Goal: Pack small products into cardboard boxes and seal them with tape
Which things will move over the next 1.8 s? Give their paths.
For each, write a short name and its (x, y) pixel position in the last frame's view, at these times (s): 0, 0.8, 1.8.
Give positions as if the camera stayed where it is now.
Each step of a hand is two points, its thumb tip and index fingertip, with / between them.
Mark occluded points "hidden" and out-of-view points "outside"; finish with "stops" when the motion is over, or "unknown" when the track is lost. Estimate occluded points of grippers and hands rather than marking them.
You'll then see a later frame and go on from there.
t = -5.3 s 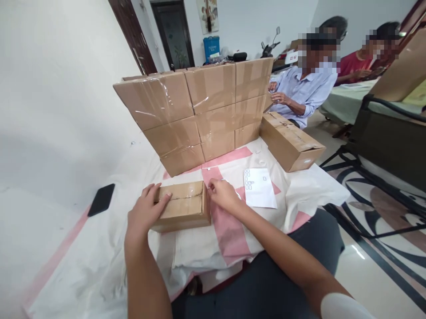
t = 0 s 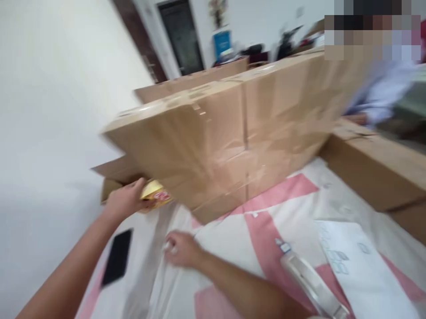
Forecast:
open cardboard box with flaps: (120, 179) outside outside
yellow snack box: (155, 193) outside outside
left hand: (148, 206)/(140, 194) outside outside
right hand: (161, 256)/(158, 247) outside outside

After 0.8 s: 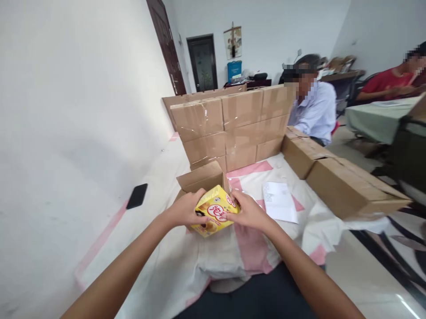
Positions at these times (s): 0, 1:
open cardboard box with flaps: (202, 184) (203, 229)
yellow snack box: (216, 211) (194, 201)
left hand: (211, 219)/(206, 202) (203, 235)/(213, 225)
right hand: (224, 215)/(232, 205) (214, 212)/(211, 187)

